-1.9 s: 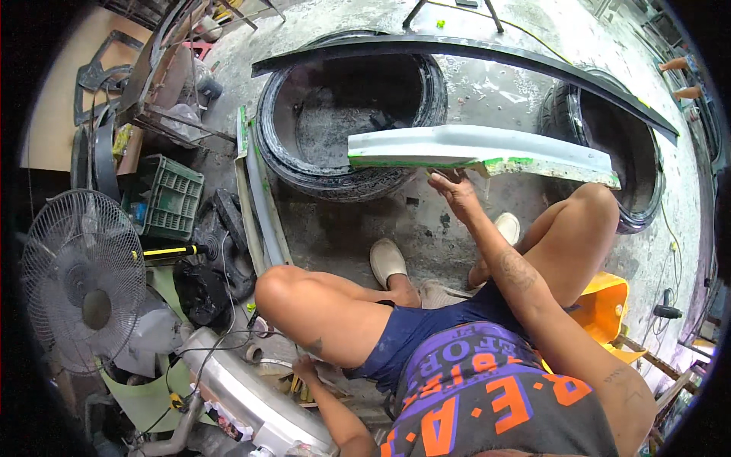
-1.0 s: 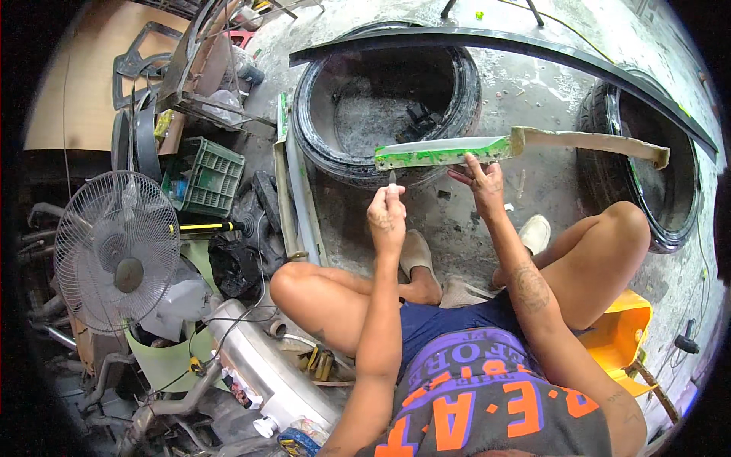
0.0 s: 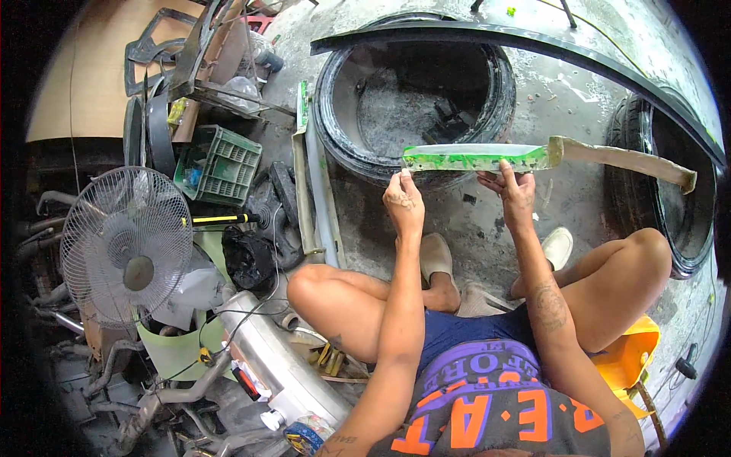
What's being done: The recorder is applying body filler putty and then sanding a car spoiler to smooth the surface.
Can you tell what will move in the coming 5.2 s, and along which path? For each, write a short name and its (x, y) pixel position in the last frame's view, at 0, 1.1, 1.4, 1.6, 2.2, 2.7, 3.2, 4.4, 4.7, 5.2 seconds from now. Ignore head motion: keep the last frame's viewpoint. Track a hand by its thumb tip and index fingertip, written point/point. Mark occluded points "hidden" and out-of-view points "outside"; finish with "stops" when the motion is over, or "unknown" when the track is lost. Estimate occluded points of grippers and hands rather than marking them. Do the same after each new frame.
small metal scraper blade: (405, 170) (411, 166) (412, 166) (413, 166) (422, 168) (422, 167) (425, 164) (436, 165) stops
left hand: (404, 170)/(409, 178) (410, 169)/(417, 177) (411, 169)/(417, 178) (412, 169)/(418, 178) (420, 170)/(426, 179) (422, 169)/(426, 180) (424, 169)/(429, 178) (436, 168)/(439, 180) (444, 172)/(444, 184) (438, 169)/(437, 181)

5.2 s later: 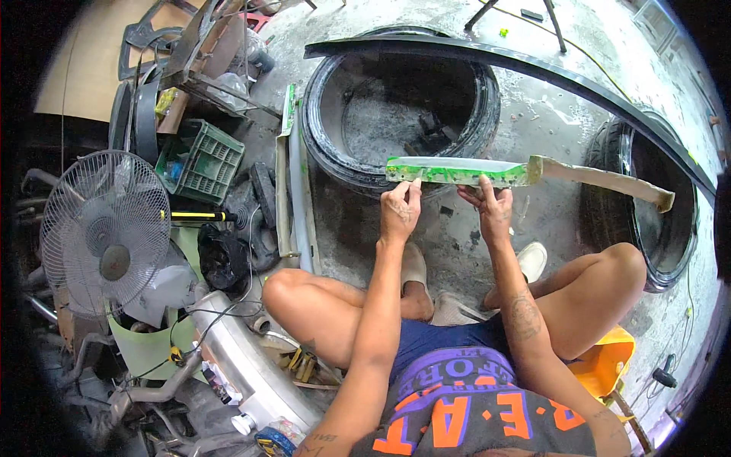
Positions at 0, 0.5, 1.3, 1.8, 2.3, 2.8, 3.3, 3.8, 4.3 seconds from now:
small metal scraper blade: (419, 177) (416, 178) (428, 175) (433, 179) (433, 178) (435, 179) stops
left hand: (418, 180)/(416, 191) (415, 181)/(416, 185) (427, 184)/(428, 193) (430, 182)/(430, 189) (434, 182)/(433, 190) (433, 181)/(433, 191) (435, 182)/(434, 196) (433, 182)/(433, 193) (437, 182)/(438, 191)

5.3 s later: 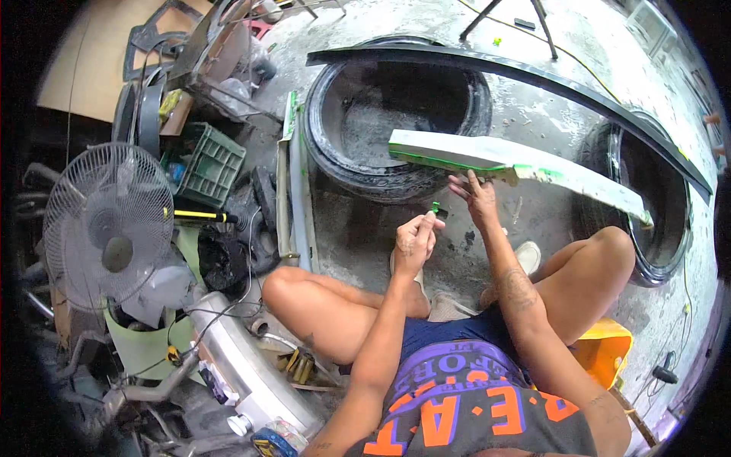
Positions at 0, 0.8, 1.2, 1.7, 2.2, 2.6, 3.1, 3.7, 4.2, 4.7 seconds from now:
small metal scraper blade: (433, 213) (439, 215) (437, 209) (444, 215) (441, 219) (433, 218) (416, 213) (421, 171) (419, 160) (420, 160)
left hand: (431, 214)/(442, 229) (439, 218)/(440, 223) (436, 215)/(434, 220) (441, 222)/(442, 225) (440, 223)/(440, 231) (431, 224)/(431, 226) (417, 220)/(418, 223) (422, 177)/(426, 181) (420, 165)/(419, 170) (421, 163)/(421, 172)
right hand: (472, 170)/(469, 165) (448, 209)/(444, 206) (465, 207)/(459, 202) (458, 215)/(454, 210) (448, 210)/(445, 213) (496, 191)/(502, 187) (488, 176)/(488, 173) (498, 158)/(496, 159) stops

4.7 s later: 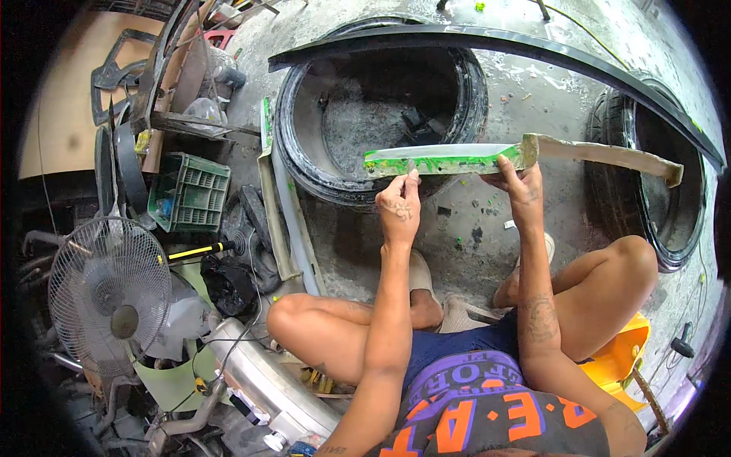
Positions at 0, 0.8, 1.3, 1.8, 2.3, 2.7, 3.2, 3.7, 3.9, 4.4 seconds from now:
small metal scraper blade: (412, 168) (421, 170) (426, 170) (425, 170) (430, 176) (415, 174) (420, 168) (423, 170) stops
left hand: (414, 173)/(415, 180) (424, 174)/(424, 181) (424, 172)/(425, 180) (425, 173)/(425, 180) (427, 180)/(427, 183) (415, 180)/(417, 187) (419, 174)/(422, 183) (423, 175)/(423, 184) (425, 175)/(424, 184) (429, 175)/(429, 184)

